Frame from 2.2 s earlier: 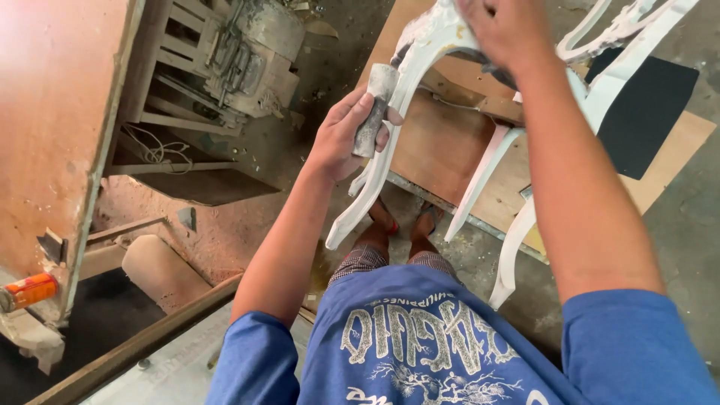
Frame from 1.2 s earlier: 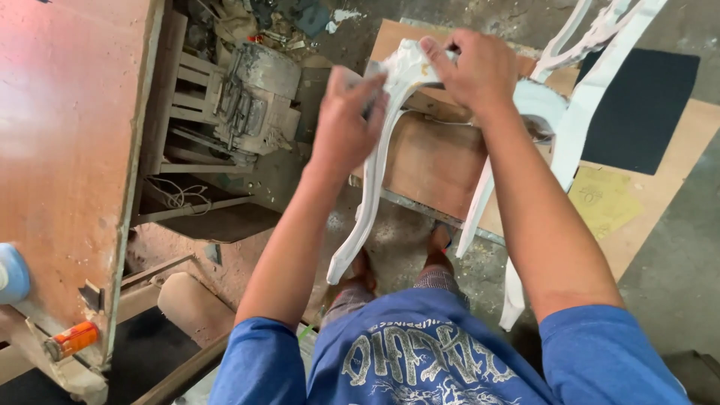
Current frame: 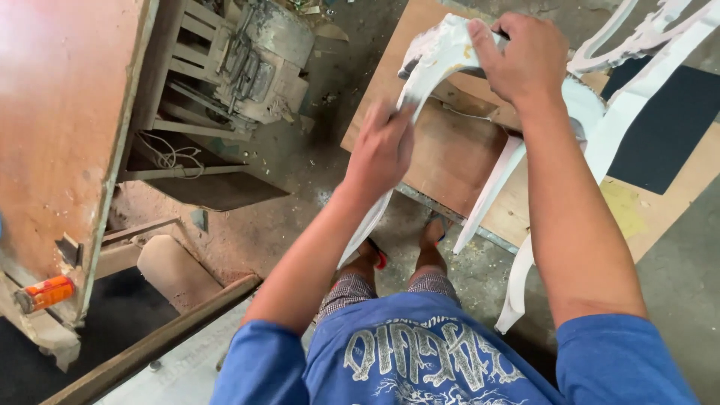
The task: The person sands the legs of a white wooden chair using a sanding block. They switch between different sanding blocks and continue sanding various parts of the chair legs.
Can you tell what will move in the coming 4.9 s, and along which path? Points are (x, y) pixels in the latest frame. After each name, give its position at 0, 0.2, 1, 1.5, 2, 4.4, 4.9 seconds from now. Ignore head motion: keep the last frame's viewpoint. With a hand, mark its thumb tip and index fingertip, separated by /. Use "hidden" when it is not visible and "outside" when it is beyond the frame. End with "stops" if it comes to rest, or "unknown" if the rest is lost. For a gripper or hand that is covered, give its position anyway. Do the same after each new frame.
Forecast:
worn grey folded sandpaper: (403, 109) (396, 124) (398, 107) (426, 68) (417, 68) (391, 152) (378, 188)
left hand: (407, 123)/(416, 103) (402, 145)/(408, 126) (404, 122)/(413, 97) (425, 83)/(418, 103) (411, 91)/(413, 106) (390, 160)/(394, 163) (386, 196)/(384, 197)
right hand: (474, 21)/(497, 49) (478, 20)/(501, 48) (476, 22)/(511, 52) (475, 22)/(513, 53) (476, 24)/(506, 42) unknown

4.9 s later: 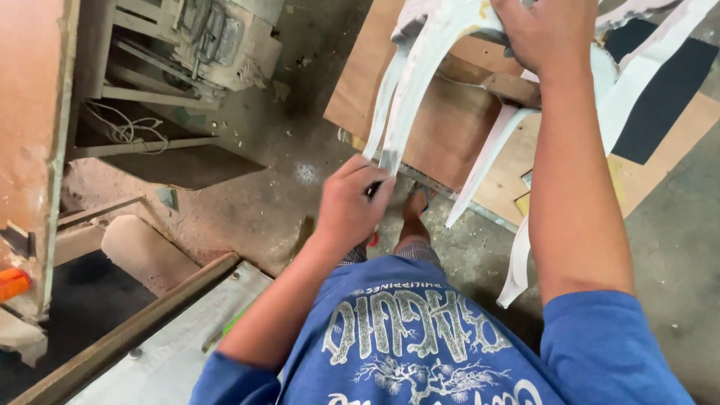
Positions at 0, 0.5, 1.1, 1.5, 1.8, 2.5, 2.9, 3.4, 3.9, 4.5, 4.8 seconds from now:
worn grey folded sandpaper: (382, 171) (316, 146) (344, 208) (377, 77) (415, 50) (403, 145) (400, 169) (387, 198) (365, 223) (393, 191) (396, 192)
left hand: (392, 180)/(389, 181) (308, 158)/(347, 90) (335, 217)/(377, 196) (371, 101)/(401, 83) (403, 75)/(421, 81) (385, 140)/(386, 143) (384, 163)/(390, 160) (379, 187)/(380, 188) (357, 210)/(355, 225) (383, 178)/(389, 171) (379, 187)/(385, 176)

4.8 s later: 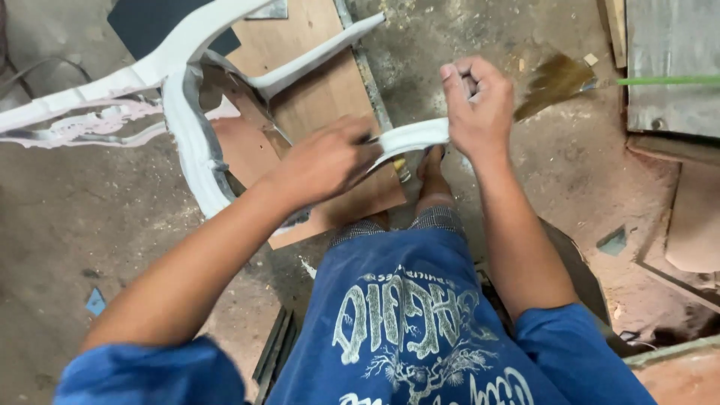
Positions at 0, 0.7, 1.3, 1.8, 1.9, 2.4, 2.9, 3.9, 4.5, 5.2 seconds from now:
worn grey folded sandpaper: (369, 139) (338, 146) (397, 182) (383, 207) (387, 205) (367, 231) (359, 243) (330, 192) (329, 183) (354, 170)
left hand: (377, 158)/(367, 160) (312, 117)/(326, 104) (378, 195)/(368, 173) (377, 212)/(363, 191) (374, 210)/(371, 196) (365, 239)/(347, 227) (357, 253)/(345, 239) (272, 211)/(263, 182) (258, 210)/(267, 187) (256, 211)/(269, 188)
right hand: (447, 64)/(446, 84) (396, 160)/(406, 141) (366, 203)/(390, 192) (393, 224)/(387, 211) (406, 221)/(411, 209) (387, 238)/(396, 232) (380, 249)/(389, 242) (345, 187)/(331, 182) (340, 184)/(330, 182) (370, 164)/(355, 164)

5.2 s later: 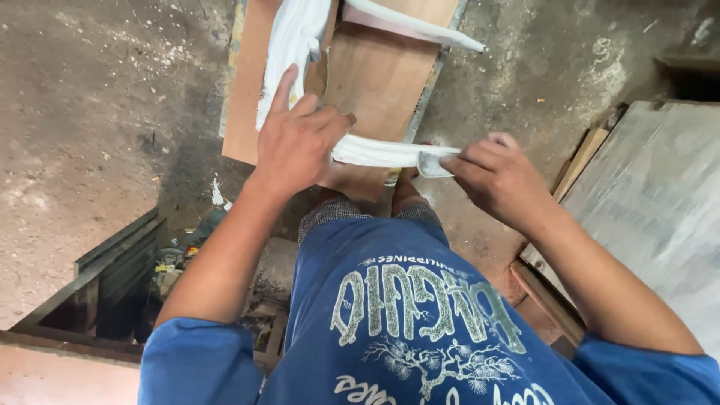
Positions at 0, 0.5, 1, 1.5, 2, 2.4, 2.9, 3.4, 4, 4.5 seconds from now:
worn grey folded sandpaper: (436, 165) (493, 152) (464, 189) (456, 195) (443, 195) (439, 189) (451, 155) (468, 166) (511, 181) (493, 176)
left hand: (320, 127)/(350, 117) (373, 175)/(364, 109) (456, 194)/(436, 181) (476, 209)/(460, 197) (443, 199)/(435, 173) (452, 199)/(451, 166) (429, 168)/(452, 146) (462, 182)/(460, 170) (514, 190)/(505, 182) (494, 184)/(488, 179)
right hand: (454, 171)/(443, 162) (485, 165)/(487, 151) (464, 207)/(484, 207) (450, 212)/(470, 199) (446, 221)/(454, 222) (439, 215)/(453, 214) (574, 160)/(580, 156) (552, 144)/(546, 150) stops

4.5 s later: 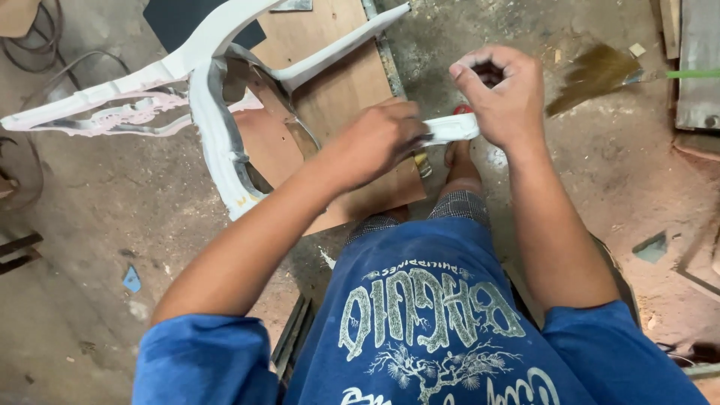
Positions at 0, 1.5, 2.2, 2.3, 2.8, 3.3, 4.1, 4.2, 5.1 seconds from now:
worn grey folded sandpaper: (421, 138) outside outside outside outside outside stops
left hand: (427, 144)/(419, 145) (490, 63)/(438, 69) outside outside outside outside (558, 107)/(568, 109) (555, 114)/(560, 115) outside
right hand: (455, 66)/(456, 73) outside outside outside outside outside outside outside outside/(526, 51)

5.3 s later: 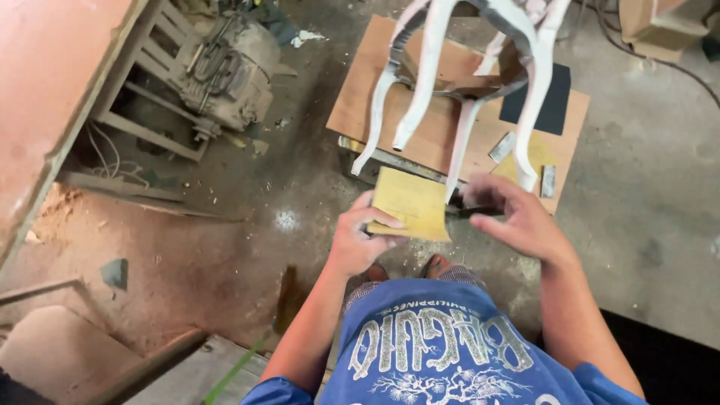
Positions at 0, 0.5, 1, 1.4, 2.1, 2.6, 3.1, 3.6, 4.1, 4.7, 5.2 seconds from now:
yellow-backed black sandpaper sheet: (409, 206) (467, 224) (496, 244) (481, 228) (429, 242) (421, 241) (419, 235) (419, 250) (423, 242) (505, 223) (535, 200)
left hand: (401, 241)/(398, 224) (499, 254)/(487, 240) (524, 269)/(497, 224) (480, 234)/(472, 200) (428, 221)/(439, 198) (421, 214)/(435, 193) (415, 185)/(398, 192) (408, 193)/(395, 206) (412, 217)/(383, 216) (520, 204)/(485, 206) (553, 187)/(519, 198)
right hand: (469, 221)/(468, 181) (502, 262)/(510, 256) (538, 262)/(537, 257) (501, 243)/(508, 245) (429, 215)/(436, 215) (426, 209)/(433, 217) (424, 205)/(430, 211) (425, 220)/(431, 231) (434, 211)/(437, 223) (534, 180)/(539, 186) (564, 155)/(575, 154)

